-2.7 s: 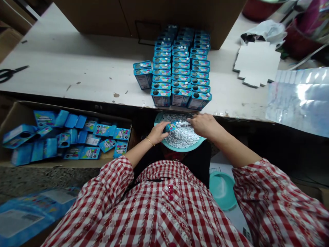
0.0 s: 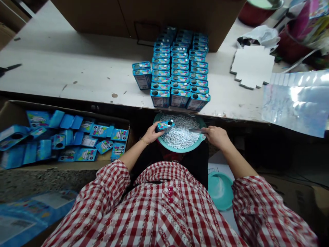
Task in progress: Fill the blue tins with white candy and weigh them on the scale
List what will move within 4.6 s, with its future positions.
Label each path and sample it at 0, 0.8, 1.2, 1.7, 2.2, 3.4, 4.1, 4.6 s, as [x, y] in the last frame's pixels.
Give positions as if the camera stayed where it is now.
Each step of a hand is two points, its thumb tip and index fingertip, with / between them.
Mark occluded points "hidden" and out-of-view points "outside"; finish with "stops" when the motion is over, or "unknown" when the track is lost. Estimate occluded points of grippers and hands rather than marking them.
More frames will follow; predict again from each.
metal scoop: [195, 130] [188, 125] [183, 124] [182, 121] hidden [183, 122] [173, 122] [176, 128]
blue tin: [165, 125] [166, 125] [170, 127] [168, 126] [167, 123] [165, 125] [172, 131] [170, 131]
left hand: [165, 132]/[163, 124] [165, 131]/[164, 123] [168, 132]/[169, 124] [167, 131]/[167, 123] [167, 129]/[165, 123] [166, 131]/[164, 122] [175, 140]/[171, 128] [170, 137]/[169, 127]
right hand: [202, 133]/[200, 130] [195, 130]/[191, 125] [191, 126]/[189, 125] [195, 126]/[191, 125] unknown

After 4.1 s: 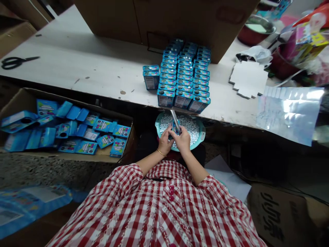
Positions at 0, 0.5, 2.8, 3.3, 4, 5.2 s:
metal scoop: [175, 121] [178, 126] [186, 128] [194, 135] [185, 131] [190, 126]
blue tin: [174, 129] [172, 129] [150, 78] stops
blue tin: [122, 130] [122, 130] [110, 137] [150, 131] [158, 134] [169, 127]
left hand: [175, 138]/[173, 127] [171, 134]/[171, 126] [113, 140]/[110, 134] [152, 137]/[146, 130] [164, 144]/[156, 125] [174, 137]/[166, 119]
right hand: [172, 130]/[176, 127] [179, 136]/[179, 127] [189, 137]/[191, 137] [200, 139]/[199, 135] [185, 135]/[183, 131] [199, 131]/[197, 130]

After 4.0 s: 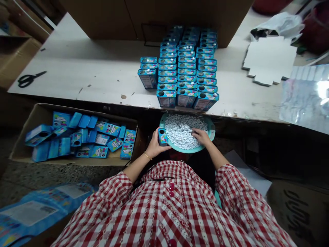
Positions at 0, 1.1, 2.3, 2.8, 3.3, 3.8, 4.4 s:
metal scoop: [192, 130] [196, 127] [188, 124] [201, 131] [190, 129] [188, 124] [200, 133]
blue tin: [163, 137] [174, 129] [178, 128] [173, 127] [172, 125] [178, 128] [174, 127]
left hand: [170, 147]/[160, 127] [180, 139]/[170, 120] [179, 136]/[177, 118] [178, 137]/[170, 118] [179, 135]/[169, 117] [181, 136]/[176, 118] [179, 137]/[171, 118]
right hand: [193, 134]/[190, 130] [207, 133]/[205, 130] [195, 128]/[192, 124] [209, 135]/[207, 131] [194, 134]/[193, 129] [196, 129]/[193, 124] [207, 136]/[205, 132]

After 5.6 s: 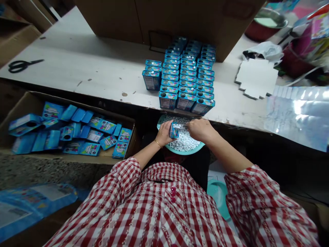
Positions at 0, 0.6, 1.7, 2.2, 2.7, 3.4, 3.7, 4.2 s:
metal scoop: [184, 123] [201, 130] [189, 139] [191, 135] [189, 133] [185, 130] [185, 127] [186, 134]
blue tin: [174, 130] [142, 92] [147, 85] stops
blue tin: [118, 130] [118, 130] [119, 122] [148, 135] [161, 130] [173, 127] [173, 127] [168, 126]
left hand: [176, 138]/[173, 120] [155, 98]/[132, 86] [119, 125]/[115, 121] [139, 132]/[139, 131] [155, 127]/[153, 126] [166, 124]/[166, 124] [167, 124]/[166, 124] [161, 124]/[161, 125]
right hand: [189, 129]/[189, 129] [207, 140]/[206, 134] [191, 145]/[194, 142] [196, 140]/[196, 136] unknown

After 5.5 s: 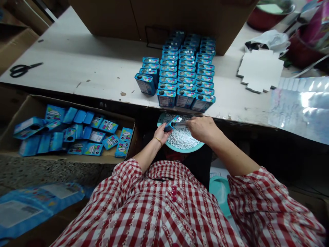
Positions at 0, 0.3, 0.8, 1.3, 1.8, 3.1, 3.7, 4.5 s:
metal scoop: [182, 123] [195, 133] [186, 126] [184, 123] [183, 122] [190, 125] [181, 123] [182, 123]
blue tin: [173, 123] [169, 124] [166, 123] [171, 123] stops
right hand: [192, 127]/[191, 127] [200, 136]/[198, 133] [191, 133]/[188, 128] [191, 127]/[188, 123] [191, 126]/[190, 125] [196, 132]/[193, 127] [188, 125]/[190, 124] [193, 129]/[188, 122]

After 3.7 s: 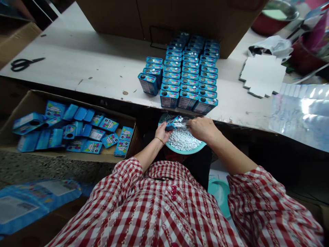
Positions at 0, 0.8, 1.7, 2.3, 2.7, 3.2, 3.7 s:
metal scoop: [182, 124] [184, 125] [187, 124] [181, 120] [170, 123] [134, 96] [165, 99]
blue tin: [174, 123] [174, 125] [174, 128] [171, 129] [171, 130] [141, 105] [147, 92]
left hand: [166, 122]/[166, 123] [169, 127]/[171, 125] [167, 126]/[168, 125] [169, 126]/[170, 127] [168, 127]/[169, 127] [132, 108]/[132, 103] [147, 100]/[143, 76]
right hand: [190, 127]/[191, 126] [194, 131]/[190, 123] [196, 132]/[194, 124] [186, 131]/[187, 123] [175, 130]/[177, 125] [146, 104]/[143, 97] [173, 107]/[170, 102]

